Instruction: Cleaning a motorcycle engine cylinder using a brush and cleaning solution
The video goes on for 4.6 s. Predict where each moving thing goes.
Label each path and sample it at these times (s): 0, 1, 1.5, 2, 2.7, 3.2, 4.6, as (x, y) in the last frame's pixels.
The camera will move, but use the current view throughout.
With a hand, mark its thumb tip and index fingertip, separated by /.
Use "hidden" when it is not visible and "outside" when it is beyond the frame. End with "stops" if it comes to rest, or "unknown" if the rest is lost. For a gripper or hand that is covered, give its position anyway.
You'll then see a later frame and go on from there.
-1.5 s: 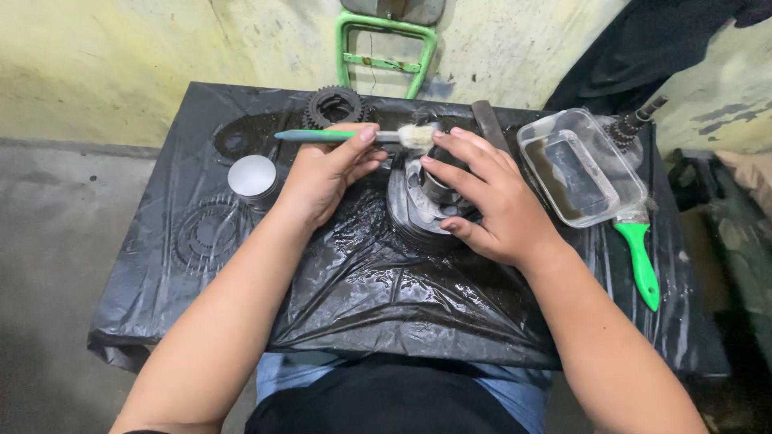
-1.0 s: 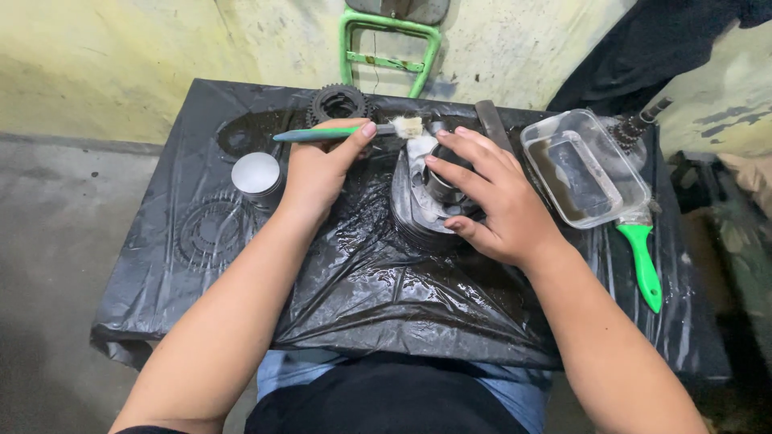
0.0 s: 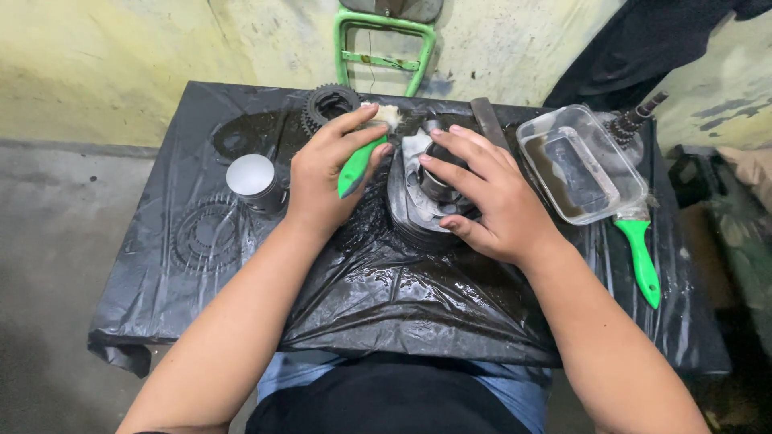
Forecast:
green-handled paintbrush with pale bristles: (365, 149) (411, 180) (480, 124) (502, 120) (541, 115) (548, 124) (547, 136)
left hand: (386, 145)/(387, 130) (421, 199)/(427, 150) (412, 242)/(421, 154) (439, 272)/(458, 180) (448, 255)/(452, 167) (449, 256)/(460, 177) (454, 259)/(471, 195)
right hand: (435, 228)/(421, 161) (418, 220)/(412, 212) (493, 186)/(494, 156) (522, 169)/(525, 146) (578, 142)/(577, 120) (599, 141)/(589, 124) (602, 143)/(586, 128)

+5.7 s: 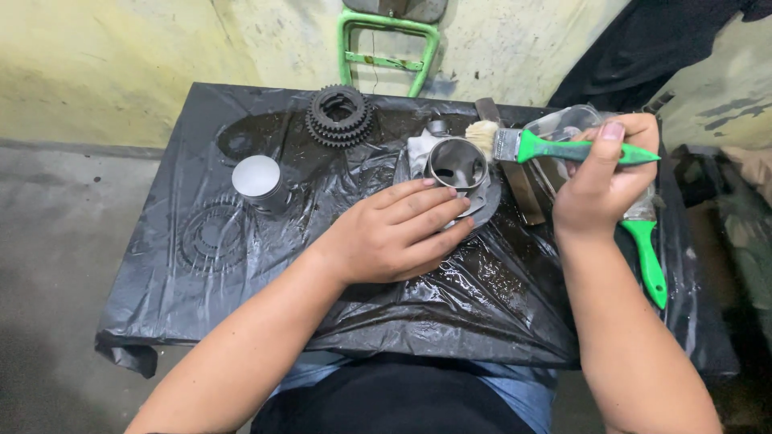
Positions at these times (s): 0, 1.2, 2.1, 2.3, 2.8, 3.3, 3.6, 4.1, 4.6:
green-handled paintbrush with pale bristles: (558, 149) (546, 128) (570, 138) (569, 140) (572, 145) stops
left hand: (450, 246)/(470, 226) (462, 291)/(486, 227) (457, 267)/(471, 247) (459, 264)/(471, 251) (436, 251)/(456, 220) (310, 128)/(339, 154) (331, 149)/(349, 149) (331, 147)/(362, 145) (321, 130)/(365, 152)
right hand: (616, 128)/(601, 139) (574, 111)/(579, 120) (634, 105)/(601, 127) (633, 103)/(600, 128) (634, 104)/(602, 130) (634, 105)/(602, 132) (640, 107)/(607, 133) (630, 106)/(602, 135) (625, 108)/(606, 130)

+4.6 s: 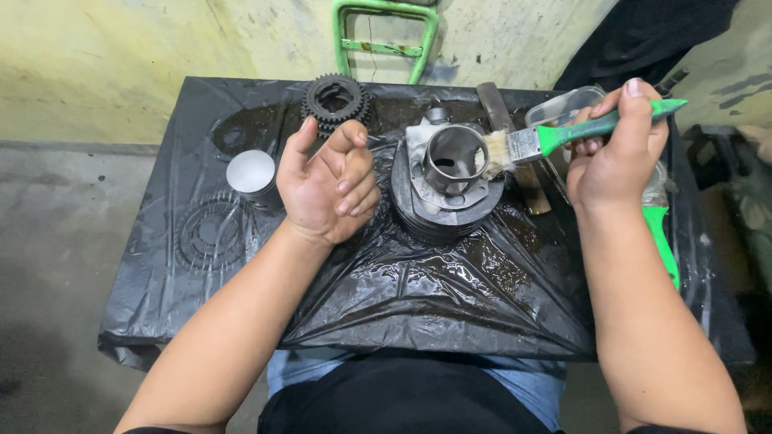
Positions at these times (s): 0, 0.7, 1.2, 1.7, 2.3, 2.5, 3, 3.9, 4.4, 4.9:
left hand: (312, 122)/(359, 143) (302, 117)/(366, 160) (292, 111)/(323, 164) (341, 146)/(322, 157) (374, 172)/(345, 154) (381, 172)/(347, 157) (368, 176)/(344, 153) (365, 184)/(344, 162) (365, 186)/(345, 162) (358, 187)/(342, 163)
right hand: (633, 89)/(613, 113) (594, 101)/(560, 128) (609, 95)/(573, 137) (611, 94)/(574, 134) (616, 93)/(575, 134) (617, 92)/(575, 133) (622, 90)/(575, 133) (621, 90)/(574, 132) (623, 91)/(574, 132) (624, 89)/(573, 125)

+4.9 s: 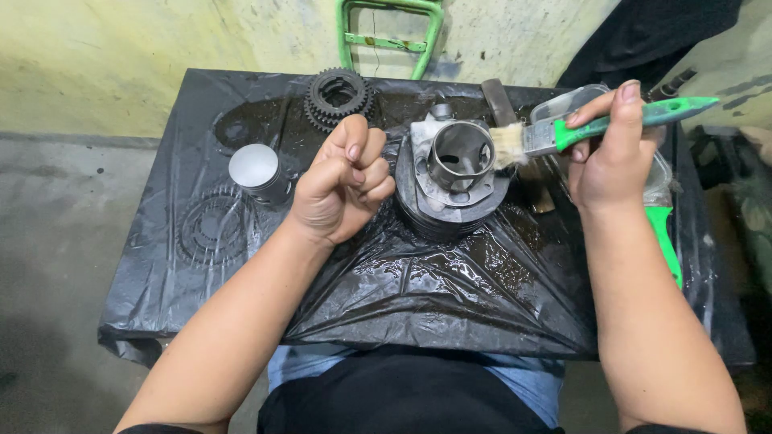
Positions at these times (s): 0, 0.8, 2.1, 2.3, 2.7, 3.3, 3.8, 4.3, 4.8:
green-handled paintbrush with pale bristles: (596, 128) (588, 138) (591, 136) (593, 144) (590, 129) (592, 139) (592, 136) (593, 136) (589, 129)
left hand: (364, 183)/(348, 158) (383, 168)/(357, 155) (360, 186)/(362, 160) (358, 179)/(369, 158) (339, 129)/(349, 170) (334, 122)/(347, 175) (325, 121)/(370, 153) (294, 109)/(391, 92) (282, 107)/(379, 78)
right hand: (633, 88)/(580, 124) (613, 97)/(572, 139) (617, 91)/(575, 135) (616, 102)/(581, 145) (616, 87)/(575, 125) (617, 94)/(579, 139) (619, 93)/(576, 136) (619, 93)/(578, 135) (609, 88)/(579, 121)

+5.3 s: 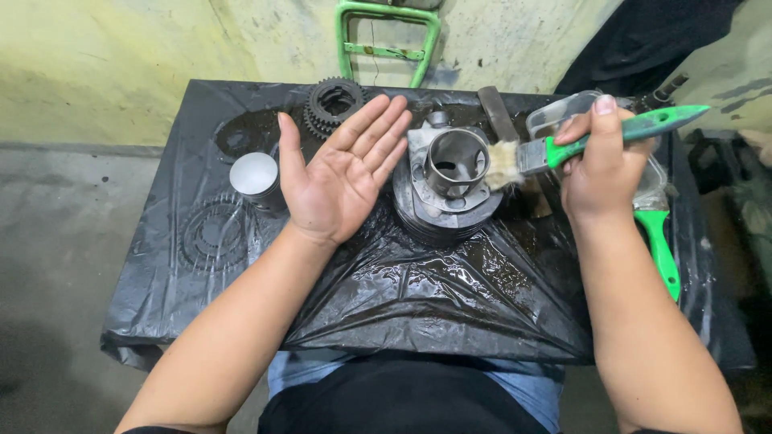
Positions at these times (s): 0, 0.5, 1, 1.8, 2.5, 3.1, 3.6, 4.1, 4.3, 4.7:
left hand: (281, 116)/(385, 101) (308, 119)/(395, 104) (273, 116)/(379, 81) (273, 112)/(388, 89) (318, 125)/(396, 97) (343, 136)/(394, 97) (346, 132)/(392, 97) (382, 157)/(390, 132) (370, 140)/(385, 109) (398, 146)/(337, 83)

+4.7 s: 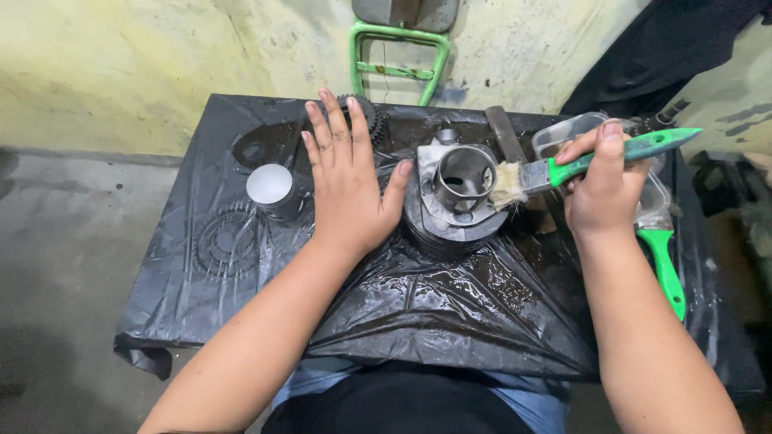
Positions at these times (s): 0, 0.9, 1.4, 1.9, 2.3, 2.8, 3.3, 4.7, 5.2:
left hand: (408, 161)/(352, 101) (434, 186)/(379, 110) (438, 191)/(386, 116) (440, 193)/(390, 119) (439, 193)/(394, 120) (438, 192)/(393, 119) (438, 195)/(394, 120) (452, 211)/(400, 124) unknown
right hand: (614, 127)/(570, 160) (607, 132)/(567, 169) (607, 130)/(568, 165) (605, 129)/(565, 164) (600, 134)/(568, 171) (597, 130)/(563, 169) (589, 137)/(551, 165) (588, 132)/(554, 159) (597, 134)/(564, 166)

